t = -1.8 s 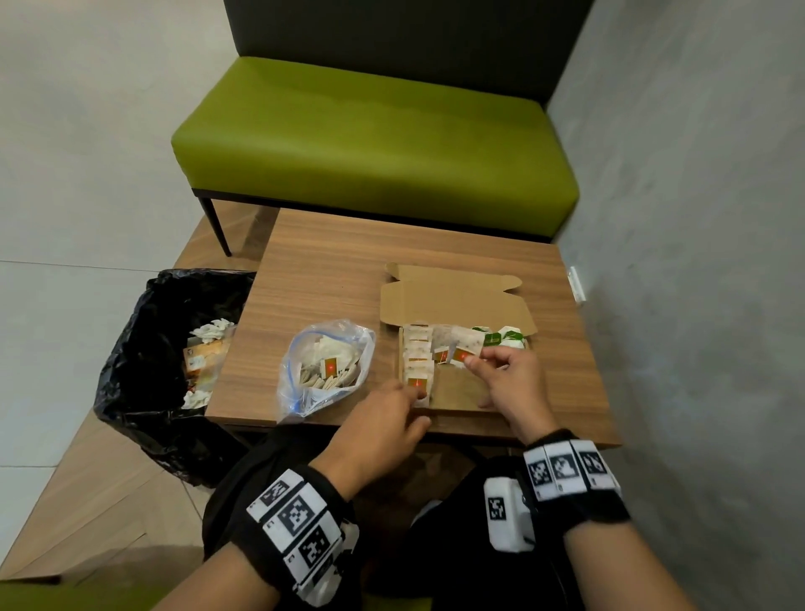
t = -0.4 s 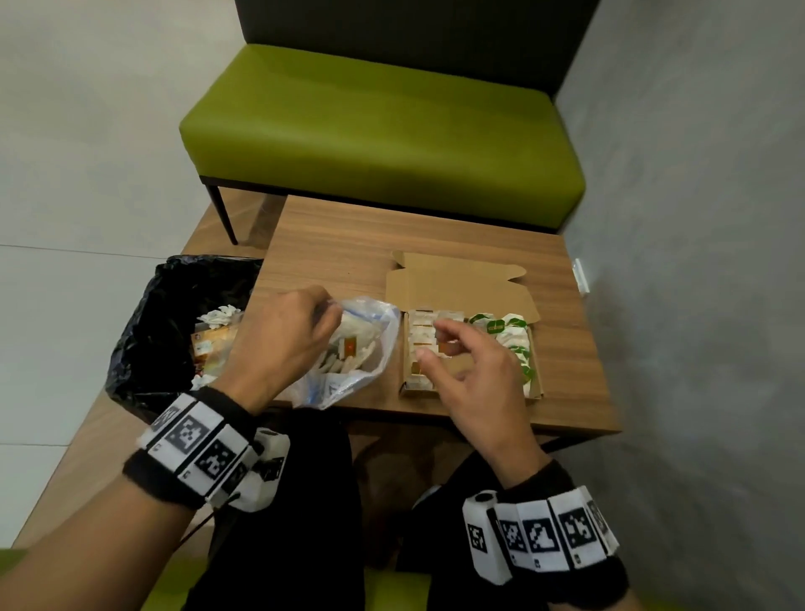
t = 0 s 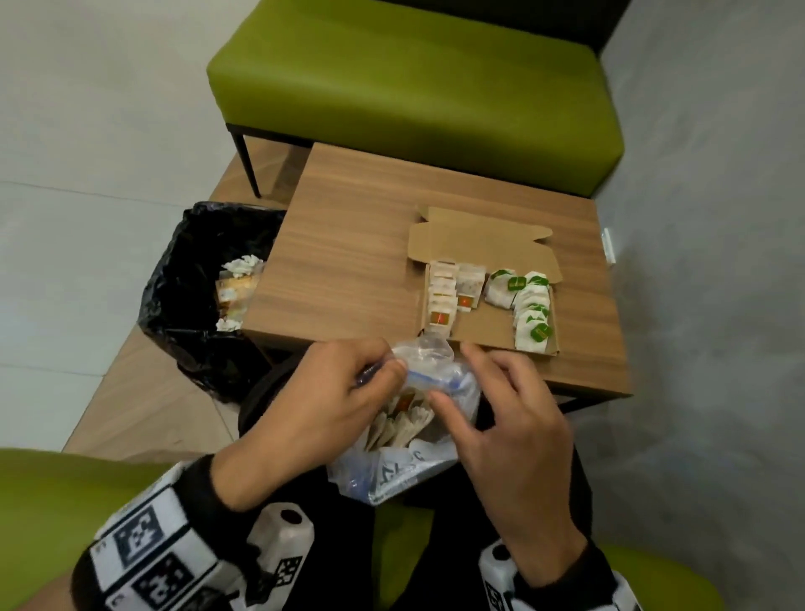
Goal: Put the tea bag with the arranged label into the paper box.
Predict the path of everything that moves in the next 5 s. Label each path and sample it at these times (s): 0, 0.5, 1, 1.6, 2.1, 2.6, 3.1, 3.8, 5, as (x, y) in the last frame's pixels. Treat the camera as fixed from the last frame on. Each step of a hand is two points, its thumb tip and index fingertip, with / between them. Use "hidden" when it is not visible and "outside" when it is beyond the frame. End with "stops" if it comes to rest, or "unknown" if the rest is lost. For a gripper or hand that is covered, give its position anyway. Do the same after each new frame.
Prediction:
clear plastic bag of tea bags: (405, 422) (394, 533) (386, 489) (418, 498) (413, 454) (400, 403) (412, 426) (407, 420) (396, 352)
left hand: (407, 360)/(382, 398) (419, 454)/(426, 439) (395, 422)/(371, 439) (391, 438)/(405, 406) (390, 385)/(373, 409) (356, 339)/(347, 389) (359, 358)/(365, 373) (391, 337)/(385, 384) (377, 299)/(381, 312)
right hand: (431, 398)/(458, 350) (442, 473)/(426, 505) (415, 469)/(430, 450) (457, 455)/(437, 475) (439, 449)/(473, 397) (411, 404)/(443, 375) (477, 386)/(456, 389) (434, 376)/(451, 329) (398, 327)/(406, 338)

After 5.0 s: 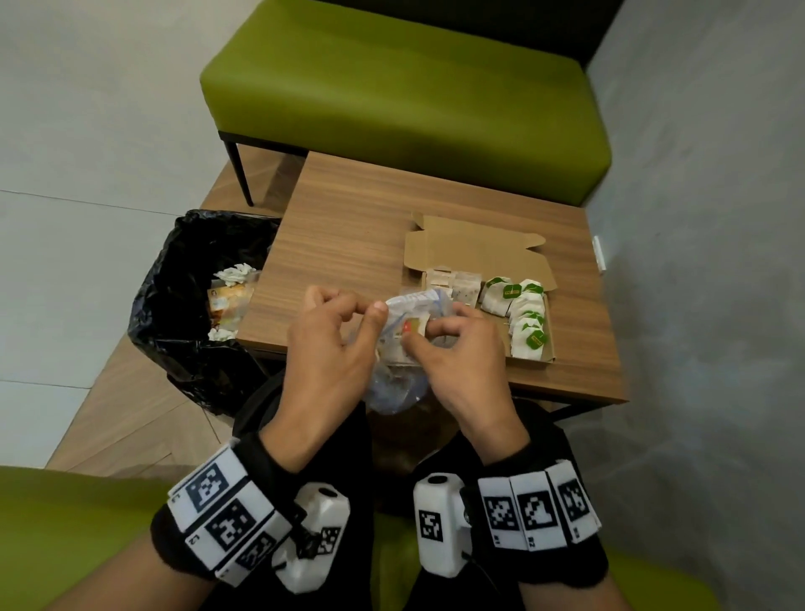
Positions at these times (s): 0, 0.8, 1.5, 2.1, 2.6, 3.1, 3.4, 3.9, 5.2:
clear plastic bag of tea bags: (399, 355) (360, 275) (363, 271) (363, 271) (363, 271) (363, 271) (363, 271) (363, 271) (376, 326)
small stack of orange-label tea bags: (402, 338) (460, 314) (455, 319) (463, 321) (482, 302) (464, 302) stops
left hand: (379, 302)/(383, 315) (344, 264)/(337, 278) (448, 333)/(453, 313) (451, 329)/(459, 313) (449, 347)/(450, 325) (449, 355)/(449, 340) (445, 353)/(447, 341) (434, 321)/(436, 313) (367, 288)/(388, 282)
right hand: (400, 330)/(408, 341) (461, 312)/(461, 307) (459, 334)/(463, 315) (465, 332)/(467, 316) (483, 306)/(484, 305) (462, 305)/(468, 306) (467, 315)/(475, 328) (467, 307)/(475, 325) (377, 298)/(386, 296)

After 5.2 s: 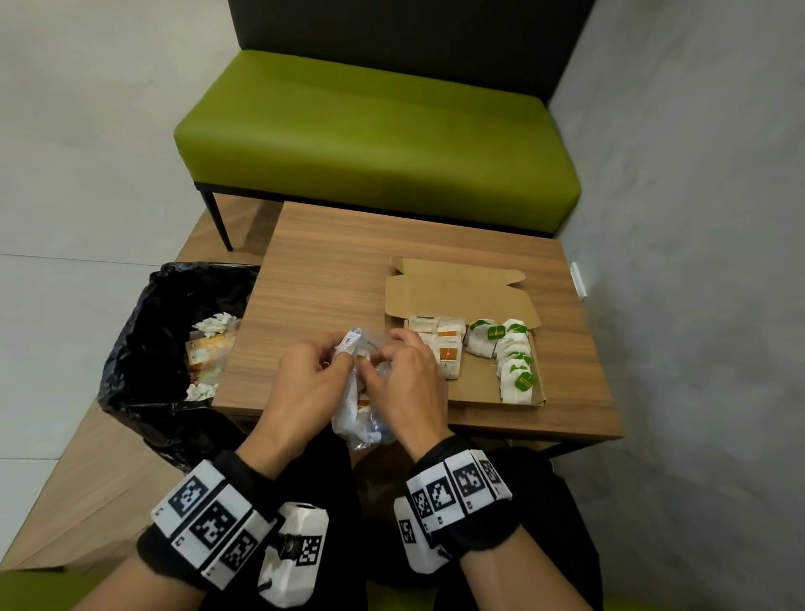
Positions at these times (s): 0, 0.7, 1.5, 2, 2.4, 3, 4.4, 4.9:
clear plastic bag of tea bags: (358, 391) (373, 384) (345, 321) (358, 321) stops
tea bag with orange label: hidden (406, 351) (472, 317) (444, 330) (447, 325) (474, 347) hidden (452, 358)
tea bag with orange label: hidden (383, 357) (446, 326) (418, 342) (416, 345) (380, 326) (440, 368) (462, 374)
left hand: (347, 349)/(369, 341) (346, 340)/(352, 321) (390, 338)/(388, 299) (425, 341)/(429, 341) (420, 345)/(426, 338) (382, 325)/(386, 321) (443, 372)/(434, 312) (405, 369)/(409, 343)
right hand: (359, 356)/(369, 352) (391, 358)/(390, 354) (454, 328)/(449, 317) (441, 333)/(430, 351) (451, 330)/(440, 334) (478, 337)/(477, 337) (442, 356)/(443, 357) (466, 363)/(466, 366)

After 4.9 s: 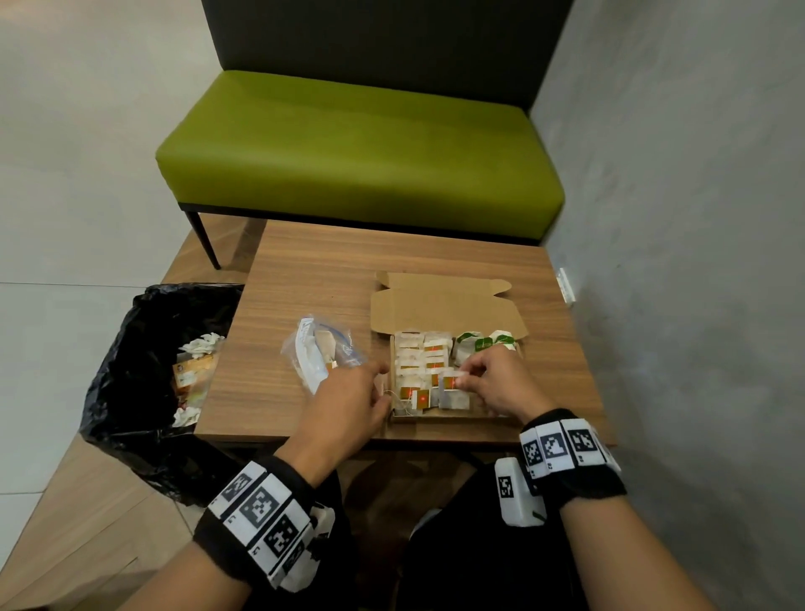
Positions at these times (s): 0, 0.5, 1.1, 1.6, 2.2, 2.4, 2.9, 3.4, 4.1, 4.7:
tea bag with orange label: (450, 389) (441, 395) hidden hidden (441, 405) stops
tea bag with orange label and loose string: (381, 384) (381, 381) (381, 379) (388, 350) (386, 447) (378, 486) (410, 551) (407, 546) (404, 529) (406, 463)
left hand: (389, 388)/(393, 361) (384, 389)/(382, 396) (379, 378)/(367, 388) (374, 330)/(377, 341) (373, 382)/(370, 396) (371, 414)/(374, 425) (400, 453)/(407, 480) (397, 449)/(388, 433) (414, 472)/(425, 475) (418, 440)/(424, 423)
right hand: (453, 378)/(453, 381) (440, 385)/(451, 381) (378, 388)/(392, 371) (391, 377)/(393, 380) (393, 475)/(388, 470) (394, 503)/(394, 476) (421, 481)/(411, 456) (438, 473)/(424, 452) (417, 482)/(419, 438) (421, 436)/(420, 426)

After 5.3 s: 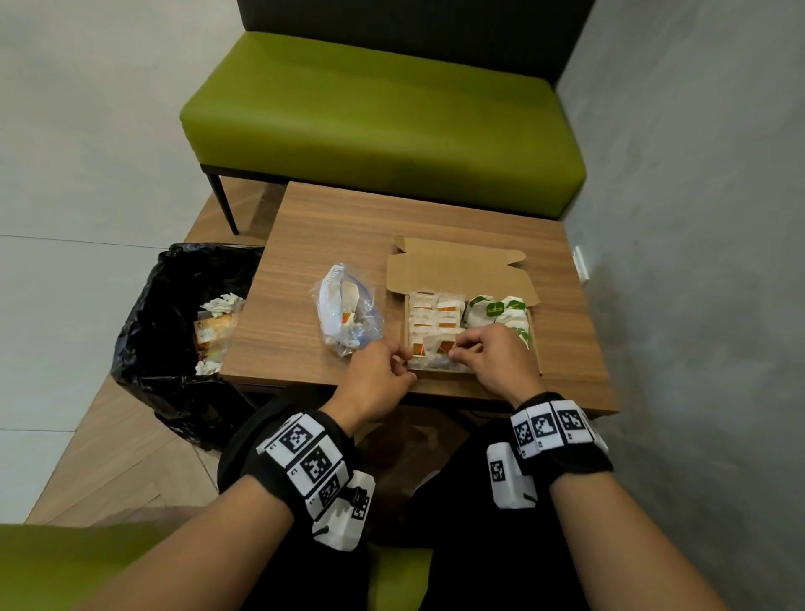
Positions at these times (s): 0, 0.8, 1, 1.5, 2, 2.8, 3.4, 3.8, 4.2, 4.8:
clear plastic bag of tea bags: (347, 310) (347, 310) (347, 310) (353, 310) (363, 361) (382, 403) (373, 384) (349, 318) (351, 305) (347, 306)
tea bag with dark orange label and loose string: hidden hidden hidden hidden hidden hidden (394, 378) (458, 355) (437, 351) (444, 384)
left hand: (412, 372)/(413, 355) (420, 378)/(417, 352) (417, 376)/(417, 352) (337, 310)/(337, 281) (338, 370)/(359, 340) (371, 419)/(385, 352) (360, 403)/(358, 339) (351, 343)/(326, 285) (360, 336)/(345, 280) (442, 369)/(443, 372)
right hand: (447, 349)/(449, 349) (450, 360)/(473, 357) (445, 361)/(468, 359) (432, 337)/(431, 340) (378, 373)/(380, 321) (390, 410)/(391, 404) (439, 320)/(440, 300) (476, 268)/(469, 263) (469, 299)/(463, 295) (480, 322)/(471, 324)

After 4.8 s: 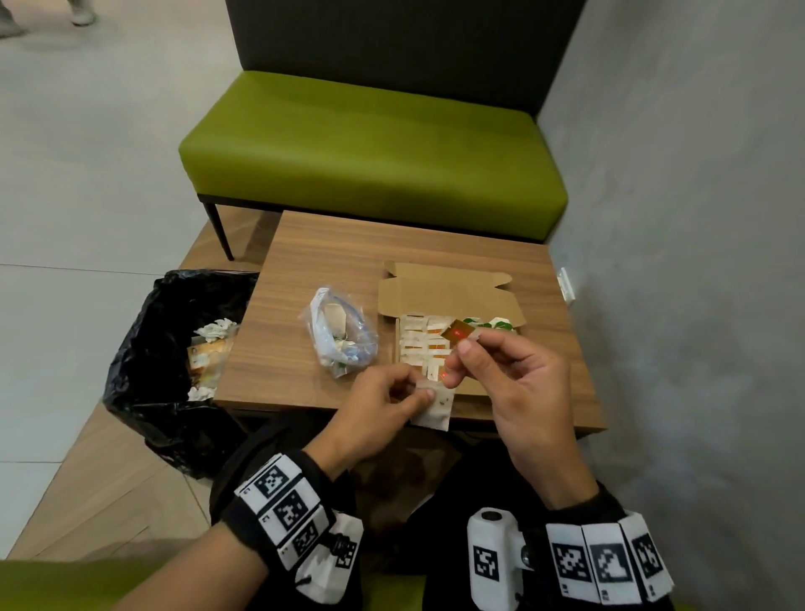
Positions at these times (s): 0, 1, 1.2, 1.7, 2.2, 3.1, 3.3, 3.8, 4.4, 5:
tea bag with dark orange label and loose string: (433, 406) (410, 426) (409, 426) (424, 416) (424, 405) (419, 377) (415, 376) stops
left hand: (432, 391)/(432, 394) (415, 401)/(424, 409) (426, 416)/(441, 404) (397, 395)/(422, 404) (427, 405)/(429, 400) (403, 378)/(394, 375) (397, 379)/(395, 378) (398, 379)/(396, 380) (397, 378)/(395, 380) (403, 378)/(396, 387)
right hand: (464, 346)/(456, 347) (432, 430)/(426, 403) (421, 426)/(424, 404) (434, 417)/(440, 407) (426, 411)/(426, 400) (414, 381)/(421, 377) (412, 376)/(418, 371) (417, 384)/(428, 369) (454, 365)/(462, 369) (455, 373)/(457, 382)

